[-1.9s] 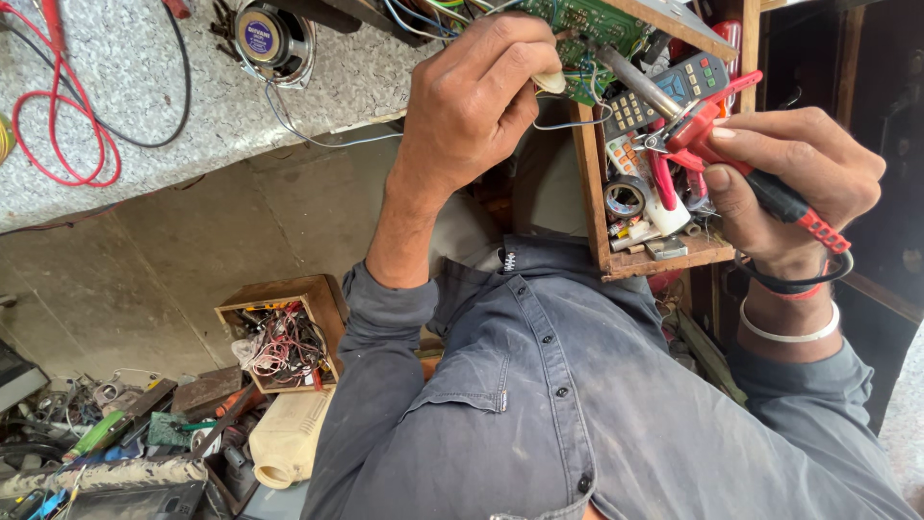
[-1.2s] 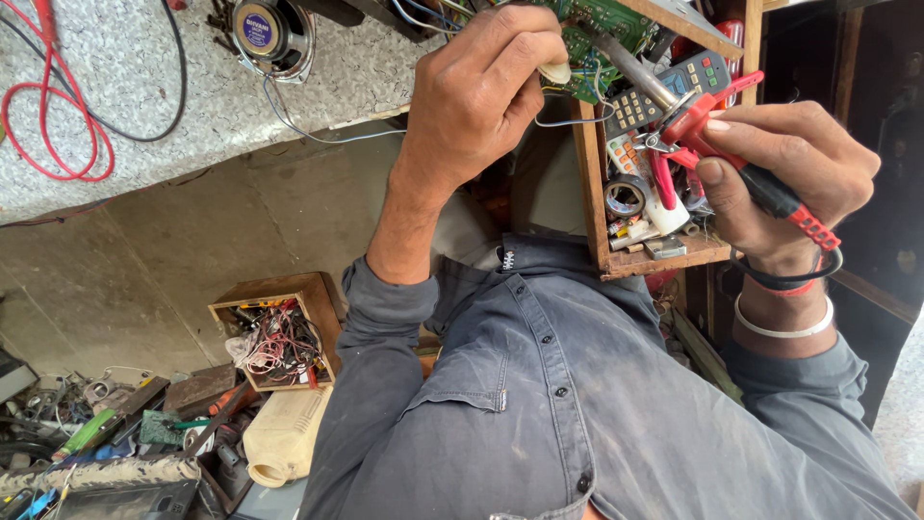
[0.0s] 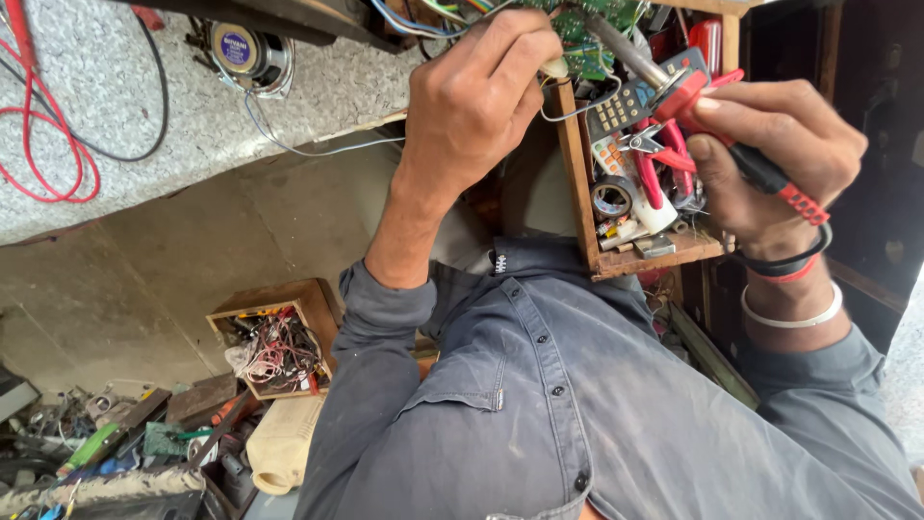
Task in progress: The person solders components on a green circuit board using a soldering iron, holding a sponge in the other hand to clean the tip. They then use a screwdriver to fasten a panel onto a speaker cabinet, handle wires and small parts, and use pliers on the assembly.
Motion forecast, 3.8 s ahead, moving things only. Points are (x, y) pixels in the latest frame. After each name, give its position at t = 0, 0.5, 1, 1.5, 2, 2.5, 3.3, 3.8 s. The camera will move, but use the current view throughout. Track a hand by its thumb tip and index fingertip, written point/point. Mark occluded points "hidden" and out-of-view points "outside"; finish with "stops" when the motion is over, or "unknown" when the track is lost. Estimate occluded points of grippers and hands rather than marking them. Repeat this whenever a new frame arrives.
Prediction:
red and black soldering iron: (684, 101) (705, 76) (752, 99) (735, 88) (718, 75) (725, 65) stops
small pale solder wire spool: (554, 66) (568, 65) (588, 56) (582, 48) stops
left hand: (533, 59)/(550, 44) (543, 54)/(560, 38) (563, 50)/(583, 33) (550, 43)/(575, 25) (553, 40)/(576, 21) (548, 44)/(572, 22) stops
right hand: (692, 133)/(708, 109) (715, 123)/(726, 86) (763, 138)/(778, 107) (743, 127)/(760, 90) (729, 116)/(744, 78) (741, 107)/(750, 70) (764, 94)/(762, 59) (783, 92)/(772, 60)

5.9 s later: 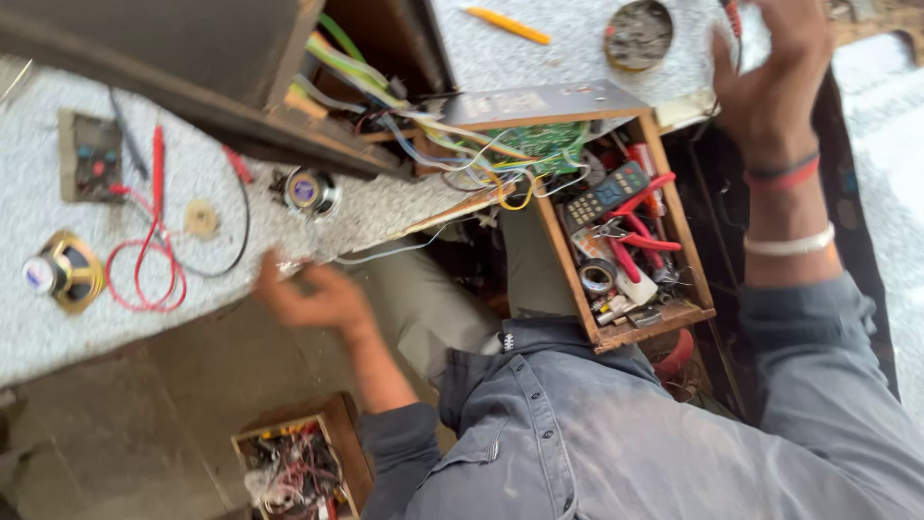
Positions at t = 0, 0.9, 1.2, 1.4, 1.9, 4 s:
red and black soldering iron: (732, 17) hidden hidden hidden (694, 34) hidden
speaker panel with green circuit board: (537, 113) (524, 161) (524, 172) (518, 174) (548, 181) (544, 232)
red-handled screwdriver: (642, 162) (642, 162) (642, 162) (642, 162) (642, 162) (636, 184)
left hand: (298, 260)/(270, 248) (500, 213)/(511, 202) (483, 187)/(494, 176) (477, 199)/(504, 182) (535, 245)/(535, 224) (543, 242)/(532, 223)
right hand: (723, 28)/outside (593, 202)/(594, 189) (585, 218)/(592, 208) (578, 239)/(588, 220) (608, 267)/(607, 220) (625, 194)/(640, 178)

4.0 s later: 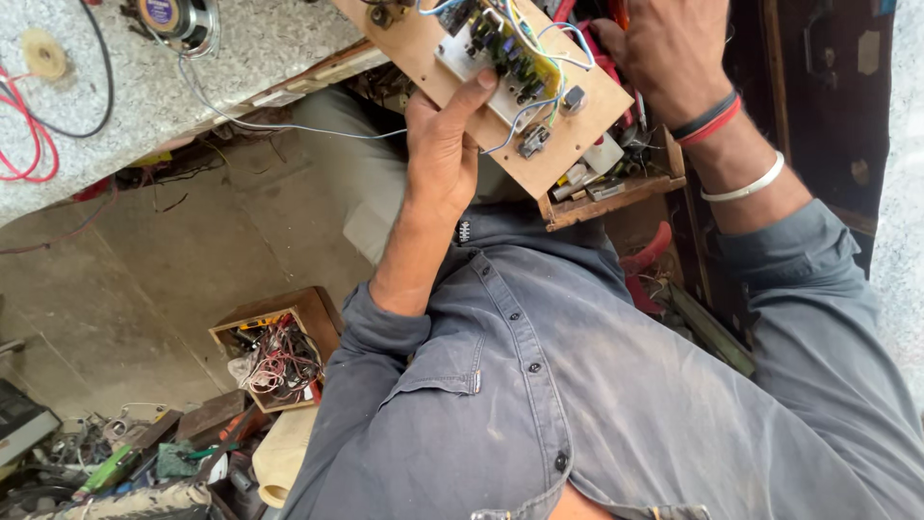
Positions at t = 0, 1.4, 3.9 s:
speaker panel with green circuit board: (491, 72) (510, 60) (524, 23)
red-handled screwdriver: (618, 14) outside hidden
left hand: (484, 82)/(476, 59) (504, 82)/(507, 64) (379, 42)/(406, 31)
right hand: (602, 27)/(623, 0) (563, 13)/outside unknown

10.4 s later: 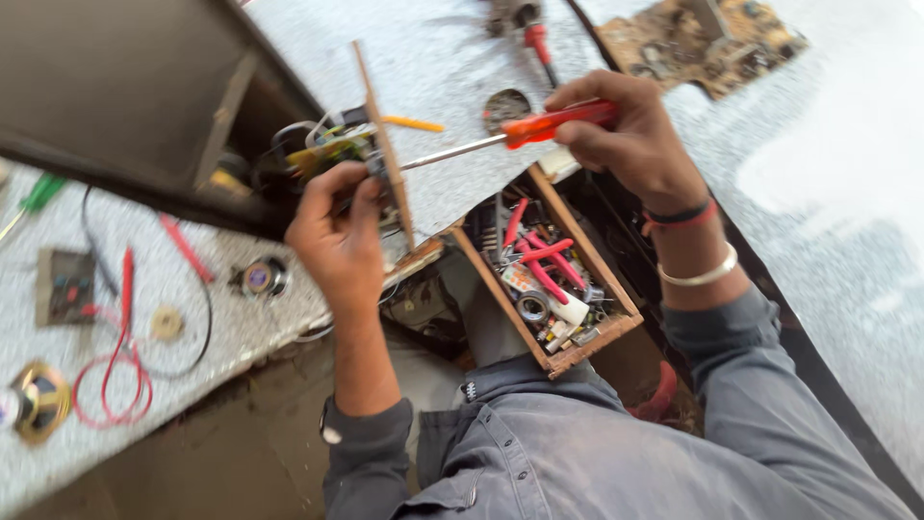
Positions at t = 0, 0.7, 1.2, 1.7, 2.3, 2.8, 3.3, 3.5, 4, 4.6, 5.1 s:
speaker panel with green circuit board: (383, 144) (365, 147) (367, 145) (365, 145) (369, 144) (362, 149) (358, 148) (358, 150) (370, 151) (384, 122) (353, 137)
red-handled screwdriver: (531, 130) (520, 127) (528, 124) (519, 119) (526, 116) (519, 117) (512, 136) (511, 134) (534, 85) (460, 136) (462, 131)
left hand: (373, 178)/(362, 168) (360, 178)/(353, 173) (362, 175)/(354, 171) (358, 177)/(349, 172) (363, 175)/(355, 166) (357, 176)/(347, 170) (352, 169)/(343, 171) (353, 171)/(345, 171) (356, 173)/(349, 164) (367, 159)/(358, 143) (355, 179)/(340, 165)
right hand: (559, 118)/(552, 109) (560, 120)/(547, 103) (564, 125)/(551, 100) (555, 119)/(541, 95) (568, 112)/(550, 86) (555, 112)/(537, 90) (541, 124)/(530, 118) (547, 122)/(534, 103) (559, 96)/(554, 87) (446, 143)/(447, 129) (378, 153)/(388, 155)

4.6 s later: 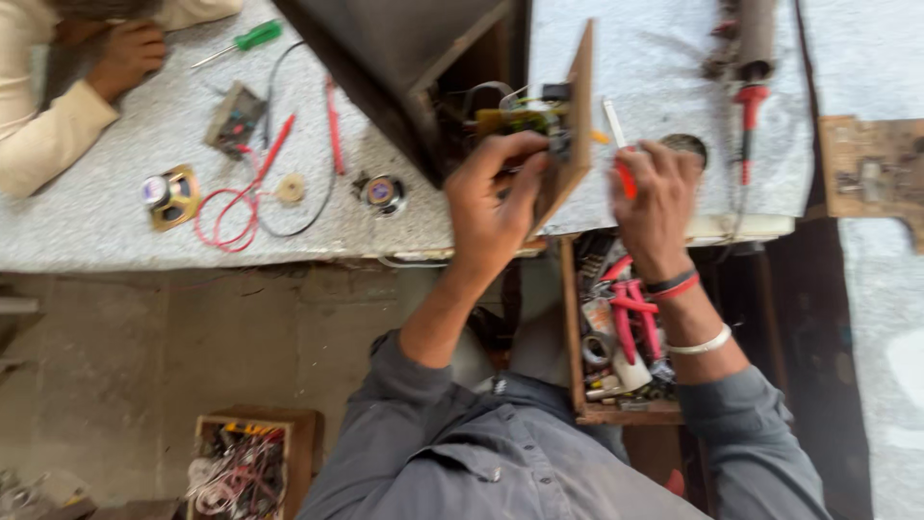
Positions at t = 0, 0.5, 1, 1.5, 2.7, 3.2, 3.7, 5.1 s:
speaker panel with green circuit board: (570, 127) (553, 119) (545, 138) (550, 129) (573, 130) (518, 133) (525, 148) (525, 148)
small metal screw: hidden hidden hidden hidden hidden (536, 194) (559, 288) (649, 309)
left hand: (544, 155)/(544, 138) (522, 167)/(516, 148) (493, 157)/(489, 157) (497, 145)/(494, 144) (538, 167)/(537, 148) (493, 176)/(494, 161) (547, 286)/(548, 275) (630, 317)/(636, 304)
right hand: (609, 170)/(617, 159) (556, 155)/(561, 160) (553, 190)/(558, 165) (522, 200)/(552, 164) (602, 179)/(595, 170) (558, 199)/(554, 192) (574, 291)/(578, 285) (664, 320)/(660, 309)

